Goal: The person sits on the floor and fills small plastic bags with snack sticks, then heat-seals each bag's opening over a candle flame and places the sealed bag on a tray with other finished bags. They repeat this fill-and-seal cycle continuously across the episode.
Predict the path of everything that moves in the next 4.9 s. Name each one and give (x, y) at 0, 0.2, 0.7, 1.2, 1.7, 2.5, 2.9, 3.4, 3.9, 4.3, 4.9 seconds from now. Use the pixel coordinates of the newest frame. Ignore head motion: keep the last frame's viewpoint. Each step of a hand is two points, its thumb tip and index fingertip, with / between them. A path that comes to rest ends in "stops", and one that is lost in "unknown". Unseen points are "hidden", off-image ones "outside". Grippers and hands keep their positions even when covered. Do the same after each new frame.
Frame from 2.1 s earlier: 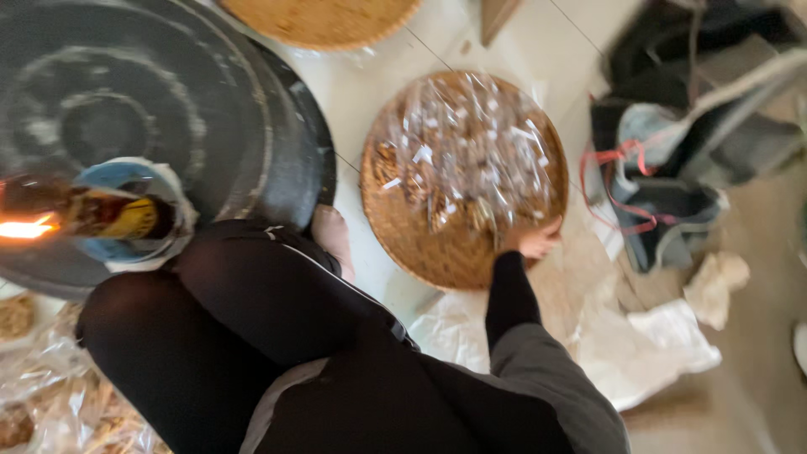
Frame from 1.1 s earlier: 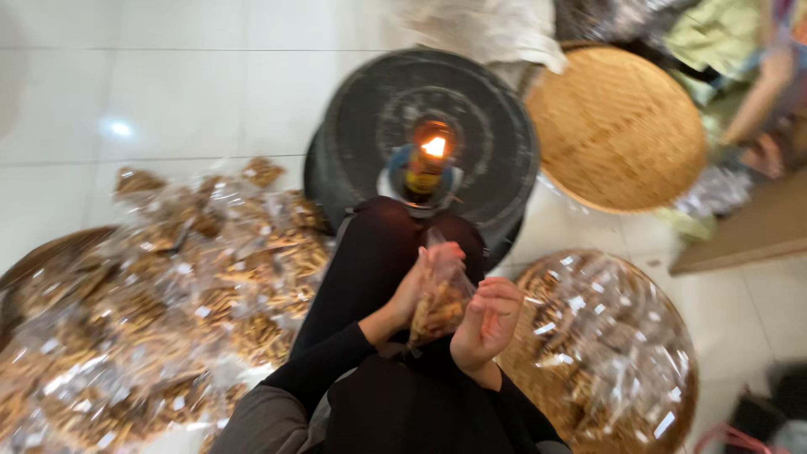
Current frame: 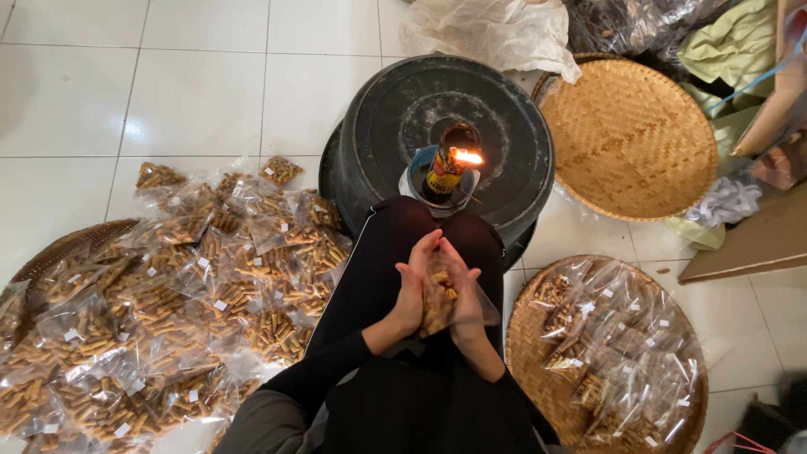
clear plastic bag of snack sticks: (443, 295) (443, 306) (450, 304) (440, 324) (482, 342) (458, 360) (468, 363) (484, 368) (474, 360) (471, 363) (470, 372)
left hand: (397, 268)/(436, 236) (405, 283)/(441, 243) (434, 289)/(444, 263) (449, 288)/(472, 307) (474, 357)/(486, 320) (446, 322)/(450, 315) (442, 313)/(441, 315) (477, 331)/(477, 306) (471, 309)/(466, 303) (486, 317)/(480, 304) (484, 321)/(475, 318)
right hand: (478, 270)/(446, 243) (481, 276)/(454, 243) (473, 274)/(458, 246) (463, 306)/(464, 294) (506, 327)/(504, 331) (508, 329)/(501, 310) (516, 327)/(509, 334) (525, 335)/(522, 315) (513, 317)/(515, 317) (507, 316)/(504, 320) (496, 323)/(496, 321)

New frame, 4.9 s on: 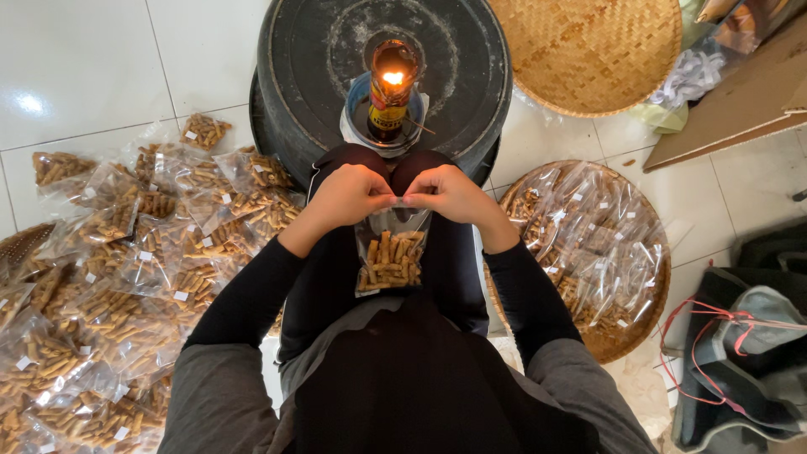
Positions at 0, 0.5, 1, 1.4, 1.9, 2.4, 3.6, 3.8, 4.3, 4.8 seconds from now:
clear plastic bag of snack sticks: (391, 248) (394, 250) (390, 251) (390, 253) (394, 248) (393, 233) (394, 198) (404, 190) (399, 184) (396, 182)
left hand: (394, 202)/(388, 202) (397, 203)/(395, 201) (385, 203)/(381, 202) (362, 209)/(357, 207) (401, 208)/(400, 212) (382, 193)/(377, 196) (398, 133)/(391, 135) (399, 122)/(392, 131) (393, 111)/(389, 118) (385, 113)/(384, 115)
right hand: (407, 202)/(408, 202) (407, 204)/(407, 202) (407, 204)/(408, 205) (409, 208)/(411, 209) (417, 204)/(420, 204) (425, 187)/(429, 189) (423, 142)/(414, 142) (425, 133)/(419, 131) (421, 122)/(417, 121) (420, 119)/(416, 117)

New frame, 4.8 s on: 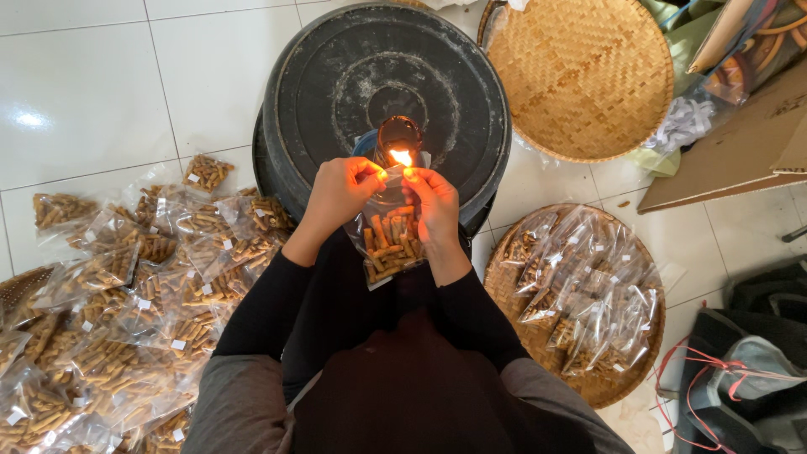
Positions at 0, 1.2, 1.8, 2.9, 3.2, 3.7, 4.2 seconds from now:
clear plastic bag of snack sticks: (391, 232) (389, 228) (397, 220) (405, 213) (407, 214) (412, 211) (416, 210)
left hand: (380, 176)/(380, 176) (376, 171)/(375, 179) (374, 168)/(373, 175) (372, 168)/(372, 172) (373, 168)/(374, 167) (377, 170)/(366, 150) (379, 168)/(365, 147)
right hand: (412, 175)/(408, 173) (416, 171)/(412, 170) (422, 163)/(419, 164) (438, 159)/(434, 161) (442, 161)/(439, 162) (447, 158)/(445, 160) (453, 156)/(451, 157)

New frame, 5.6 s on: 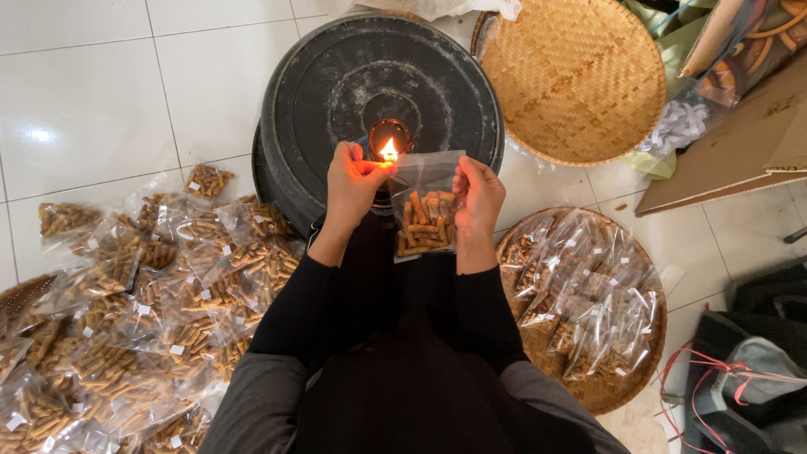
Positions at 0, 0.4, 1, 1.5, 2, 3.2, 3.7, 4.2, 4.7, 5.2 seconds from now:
clear plastic bag of snack sticks: (426, 208) (430, 208) (431, 207) (417, 207) (399, 214) (411, 205) (423, 202) (436, 200) (439, 233) (412, 289)
left hand: (390, 166)/(362, 160) (394, 165)/(366, 160) (389, 169)/(361, 166) (367, 176)/(343, 176) (345, 189)/(319, 190) (362, 172)/(340, 171) (375, 166)/(354, 164) (395, 163)/(369, 163) (405, 212)/(377, 206) (387, 262)/(367, 266)
right hand: (466, 159)/(466, 162) (471, 158)/(471, 161) (468, 154)/(466, 156) (449, 153)/(449, 156) (428, 158)/(425, 160) (445, 151)/(443, 154) (459, 151)/(458, 152) (475, 150)/(473, 153) (492, 202)/(486, 204) (459, 260)/(466, 240)

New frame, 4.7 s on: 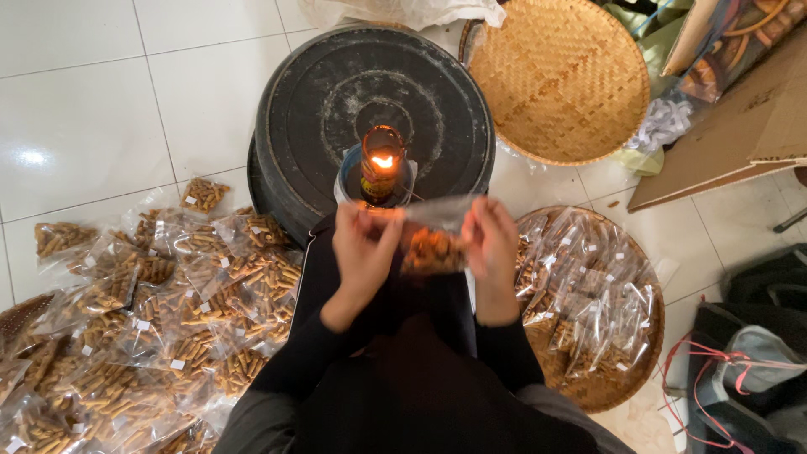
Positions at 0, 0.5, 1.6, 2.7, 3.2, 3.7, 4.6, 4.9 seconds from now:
clear plastic bag of snack sticks: (431, 237) (407, 293) (384, 304) (253, 302) hidden hidden hidden hidden
clear plastic bag of snack sticks: hidden hidden hidden (613, 345) (629, 336) (630, 304) (547, 247) (576, 239)
left hand: (396, 218)/(369, 214) (381, 267)/(362, 272) (362, 288)/(344, 294) (228, 267)/(227, 266) unknown
right hand: (481, 204)/(476, 207) (451, 262)/(458, 242) (441, 288)/(453, 260) (596, 297)/(615, 305) (638, 342)/(688, 350) (662, 325)/(659, 328) (625, 236)/(542, 173) (654, 237)/(558, 159)

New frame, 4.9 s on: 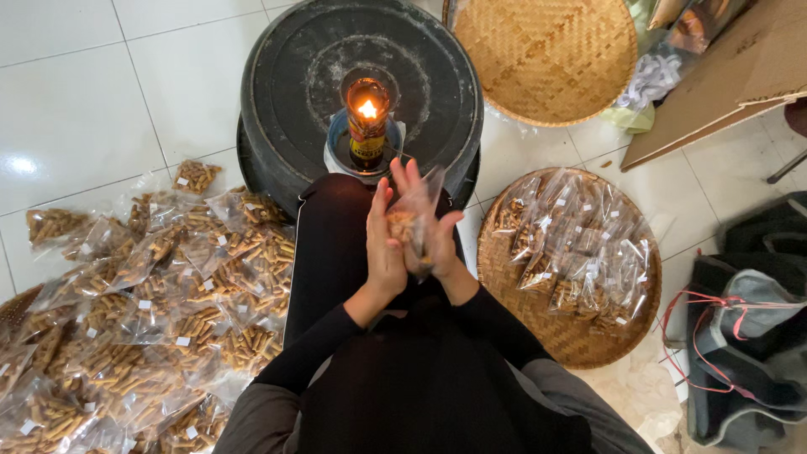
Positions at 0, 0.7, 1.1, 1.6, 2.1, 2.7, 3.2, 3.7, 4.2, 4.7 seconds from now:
clear plastic bag of snack sticks: (412, 227) (409, 231) (405, 251) (426, 248) (433, 259) (425, 234) (422, 244) (412, 252) (404, 250) (412, 251)
left hand: (386, 233)/(374, 180) (384, 221)/(378, 213) (390, 247)/(380, 253) (360, 242)/(368, 206) (377, 229)/(409, 172) (404, 223)/(402, 191) (393, 228)/(391, 231) (383, 236)/(386, 220) (376, 214)/(366, 198) (383, 216)/(387, 204)
right hand: (464, 222)/(410, 163) (432, 214)/(421, 187) (444, 228)/(412, 213) (464, 221)/(402, 212) (472, 232)/(433, 183) (433, 212)/(398, 201) (451, 221)/(404, 234) (434, 205)/(427, 204) (447, 202)/(442, 198) (438, 213)/(436, 192)

